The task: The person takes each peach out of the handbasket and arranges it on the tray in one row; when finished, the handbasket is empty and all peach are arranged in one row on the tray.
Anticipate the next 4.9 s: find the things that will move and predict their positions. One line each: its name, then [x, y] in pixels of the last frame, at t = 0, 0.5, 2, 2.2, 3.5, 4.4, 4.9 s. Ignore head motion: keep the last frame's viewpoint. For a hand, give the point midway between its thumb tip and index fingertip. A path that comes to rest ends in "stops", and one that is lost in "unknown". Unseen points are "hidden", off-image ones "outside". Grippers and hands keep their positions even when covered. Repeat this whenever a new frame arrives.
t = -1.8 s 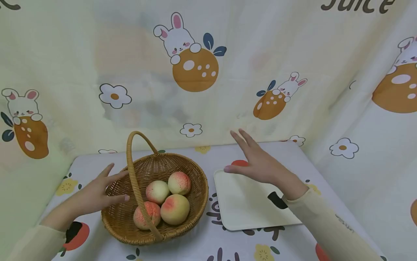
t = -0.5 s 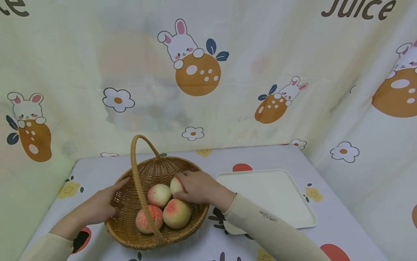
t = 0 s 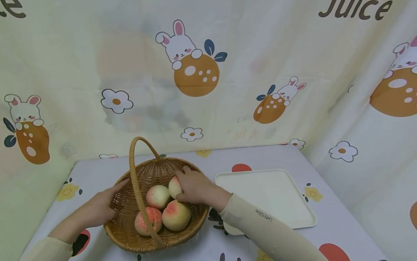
pale peach with pink blush: [178, 187] [178, 188] [231, 188] [231, 193] hidden [229, 193] [229, 193]
right hand: [184, 183] [183, 184] [235, 186] [235, 191] [195, 176] [184, 211] [179, 207]

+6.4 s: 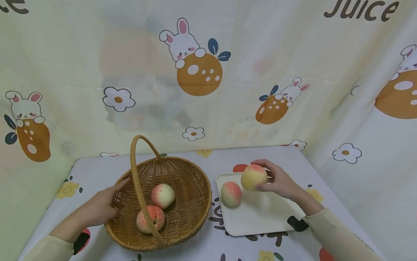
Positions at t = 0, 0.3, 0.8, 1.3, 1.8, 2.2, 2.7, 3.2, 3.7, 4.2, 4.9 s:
yellow peach with red tip: [254, 178] [257, 188] [258, 194] [251, 193] stops
speckled pink and cream peach: [163, 196] [163, 196] [163, 196] [163, 196] [163, 196] [163, 196] [163, 196] [163, 196] [169, 201] [173, 207] [186, 185]
right hand: [258, 174] [261, 184] [262, 190] [255, 189] [240, 169] [210, 164] [178, 178] [174, 192] [178, 198] [179, 206] [193, 183]

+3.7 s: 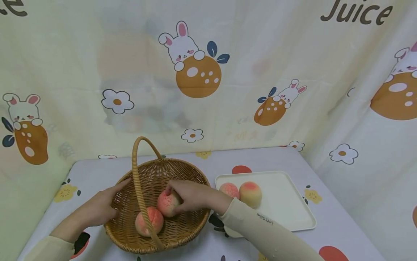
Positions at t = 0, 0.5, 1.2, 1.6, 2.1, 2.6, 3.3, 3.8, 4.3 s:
speckled pink and cream peach: [169, 203] [172, 209] [185, 187] [219, 177] [256, 174] [272, 180] [271, 193] [271, 193] hidden
right hand: [177, 200] [179, 208] [192, 185] [225, 173] [261, 170] [275, 176] [274, 190] [273, 191] [239, 173]

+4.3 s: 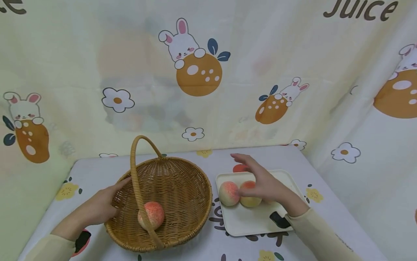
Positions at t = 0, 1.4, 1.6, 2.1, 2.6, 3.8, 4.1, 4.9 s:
deep red-blushed peach: [151, 216] [153, 219] [153, 220] [162, 218] [170, 219] [191, 180] [219, 178] [291, 178]
right hand: [239, 172] [164, 218] [166, 220] [170, 217] [175, 219] [196, 179] [222, 176] [289, 175]

